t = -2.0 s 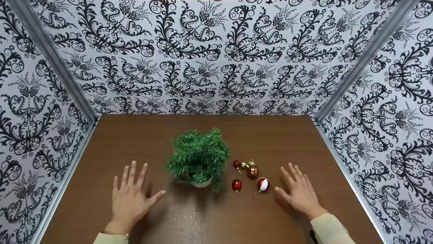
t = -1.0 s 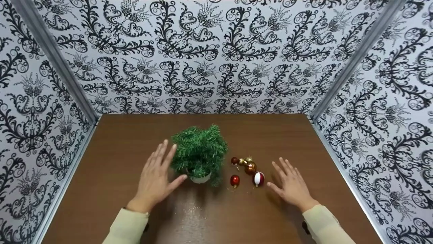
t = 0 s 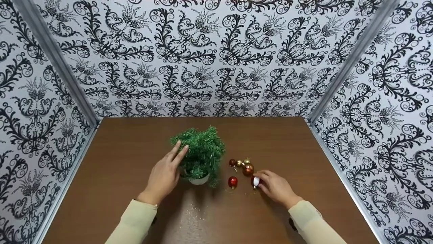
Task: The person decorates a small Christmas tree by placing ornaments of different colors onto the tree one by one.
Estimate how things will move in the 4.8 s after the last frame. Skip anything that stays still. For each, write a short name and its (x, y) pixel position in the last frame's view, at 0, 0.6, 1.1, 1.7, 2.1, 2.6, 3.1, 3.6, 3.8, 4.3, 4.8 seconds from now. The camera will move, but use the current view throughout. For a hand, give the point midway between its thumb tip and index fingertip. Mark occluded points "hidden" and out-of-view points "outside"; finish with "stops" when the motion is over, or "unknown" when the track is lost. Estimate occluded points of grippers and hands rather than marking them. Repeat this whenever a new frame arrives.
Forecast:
red and white ball ornament: (256, 181) (257, 181) (248, 176) (229, 178) (219, 179) (214, 178) (213, 178) (211, 177) (212, 177) (208, 181) (204, 188)
left hand: (183, 158) (183, 157) (183, 158) (183, 157) (183, 157) (185, 158) (188, 164) (197, 180) stops
right hand: (257, 182) (258, 183) (249, 178) (231, 181) (221, 182) (217, 182) (215, 181) (213, 181) (213, 181) (209, 183) (203, 184)

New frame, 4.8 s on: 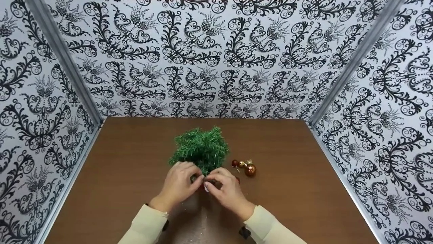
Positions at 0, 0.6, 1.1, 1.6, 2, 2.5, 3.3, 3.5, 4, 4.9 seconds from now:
left hand: (203, 178) (204, 180) (200, 176) (198, 172) (198, 175) (200, 171) (201, 163) (202, 163) (204, 169) (205, 170)
right hand: (206, 183) (205, 182) (209, 177) (209, 172) (209, 176) (211, 178) (240, 178) (238, 180) (235, 183) (234, 182)

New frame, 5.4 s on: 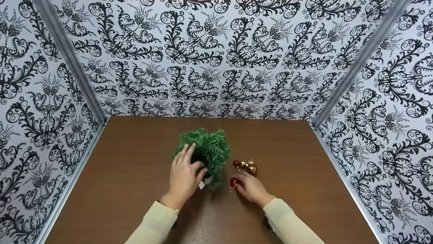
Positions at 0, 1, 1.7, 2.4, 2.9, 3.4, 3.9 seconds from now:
shiny red ball ornament: (234, 182) (235, 182) (231, 179) (221, 178) (218, 177) stops
left hand: (206, 169) (198, 169) (197, 170) (203, 176) (211, 186) (210, 180) (207, 177)
right hand: (235, 182) (235, 182) (232, 181) (224, 180) (221, 180) stops

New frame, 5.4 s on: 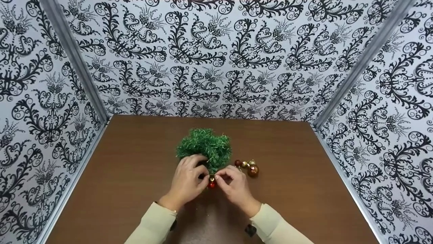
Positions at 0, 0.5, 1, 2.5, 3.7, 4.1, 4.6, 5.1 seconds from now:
left hand: (209, 177) (209, 171) (207, 174) (217, 166) (213, 166) (215, 167) (215, 166) (208, 166)
right hand: (218, 179) (218, 174) (217, 177) (254, 170) stops

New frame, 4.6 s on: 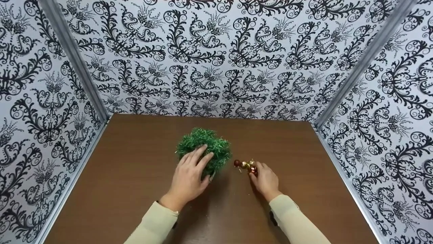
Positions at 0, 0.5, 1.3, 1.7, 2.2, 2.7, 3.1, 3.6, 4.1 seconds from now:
shiny copper ball ornament: (253, 170) (253, 170) (252, 171) (252, 171) (252, 169) (248, 167) (235, 174) (221, 178) (219, 180)
left hand: (213, 166) (206, 166) (201, 166) (202, 166) (202, 167) (204, 167) (206, 167) (212, 176) (212, 178)
right hand: (253, 171) (253, 170) (253, 171) (253, 171) (252, 171) (247, 170) (237, 176) (223, 180) (221, 182)

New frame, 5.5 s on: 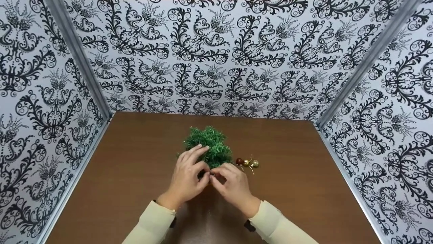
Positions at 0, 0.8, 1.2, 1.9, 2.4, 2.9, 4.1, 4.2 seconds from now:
left hand: (209, 174) (206, 172) (206, 168) (206, 166) (206, 168) (209, 167) (212, 160) (212, 159)
right hand: (212, 177) (213, 172) (215, 166) (215, 169) (215, 171) (216, 170) (256, 173) (259, 172)

